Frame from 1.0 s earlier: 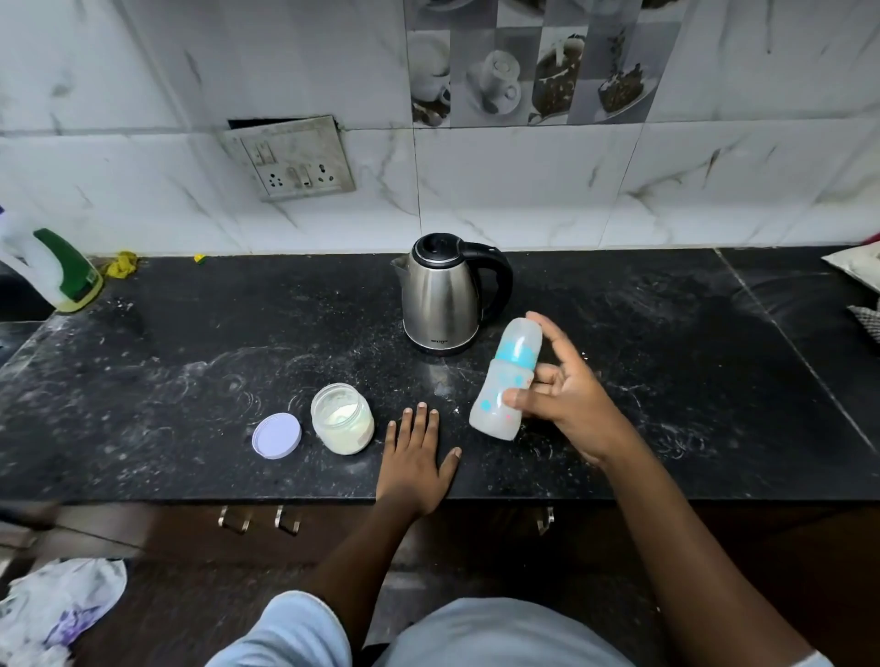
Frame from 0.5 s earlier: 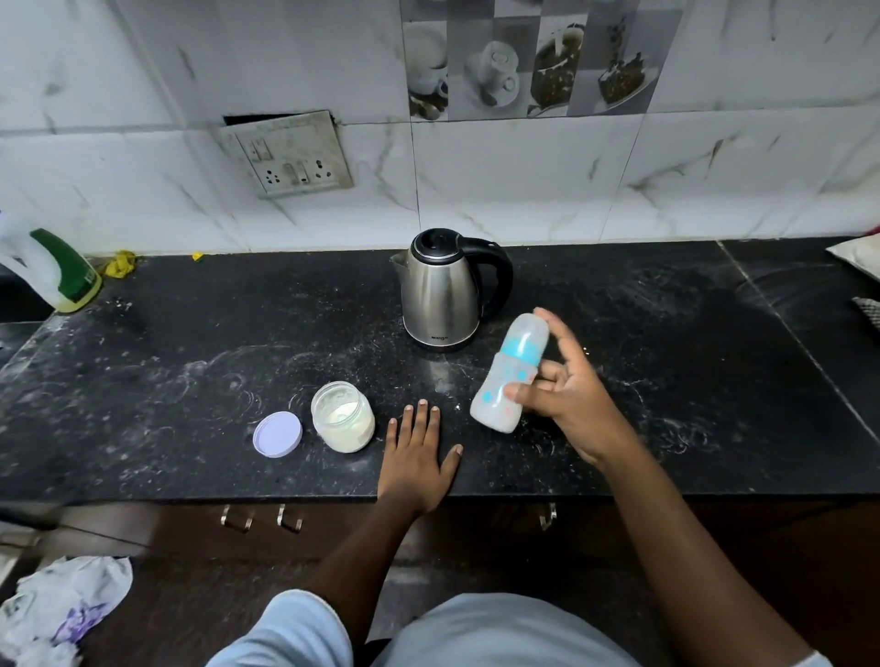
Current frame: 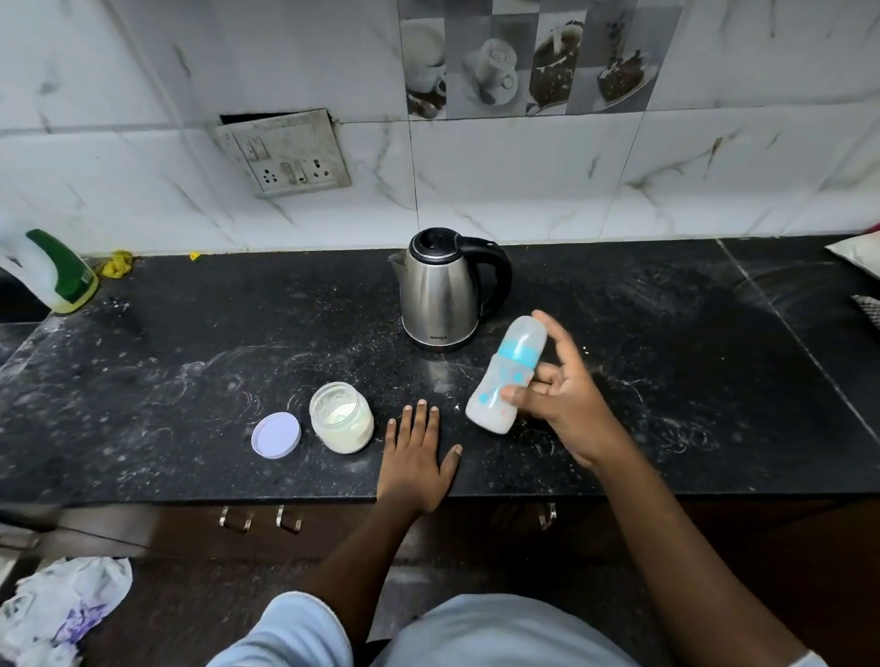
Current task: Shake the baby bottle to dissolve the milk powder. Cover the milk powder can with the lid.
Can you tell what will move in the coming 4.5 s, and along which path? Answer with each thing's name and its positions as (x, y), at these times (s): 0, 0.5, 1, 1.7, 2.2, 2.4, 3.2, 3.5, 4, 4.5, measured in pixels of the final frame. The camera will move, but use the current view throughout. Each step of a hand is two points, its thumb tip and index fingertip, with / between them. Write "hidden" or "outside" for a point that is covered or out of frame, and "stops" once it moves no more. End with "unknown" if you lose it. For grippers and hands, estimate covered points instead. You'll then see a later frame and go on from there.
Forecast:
baby bottle with teal collar: (506, 375) (503, 380) (494, 383) (487, 392) stops
round lavender lid: (276, 435) (276, 435) (276, 435) (276, 435) (277, 429) (273, 424) (344, 379) (333, 398) stops
left hand: (454, 444)/(431, 405) (455, 443)/(430, 404) (455, 443)/(428, 403) (398, 467)/(398, 463) (301, 425)/(255, 403) (295, 423)/(253, 396) (339, 435)/(292, 364) (351, 443)/(331, 396) stops
right hand: (504, 391)/(536, 316) (502, 394)/(532, 320) (484, 406)/(518, 324) (486, 404)/(531, 354) (389, 422)/(392, 391) (379, 407)/(381, 381) (339, 402)/(321, 348) (346, 419)/(303, 383) (337, 424)/(305, 391) (307, 396)/(351, 373)

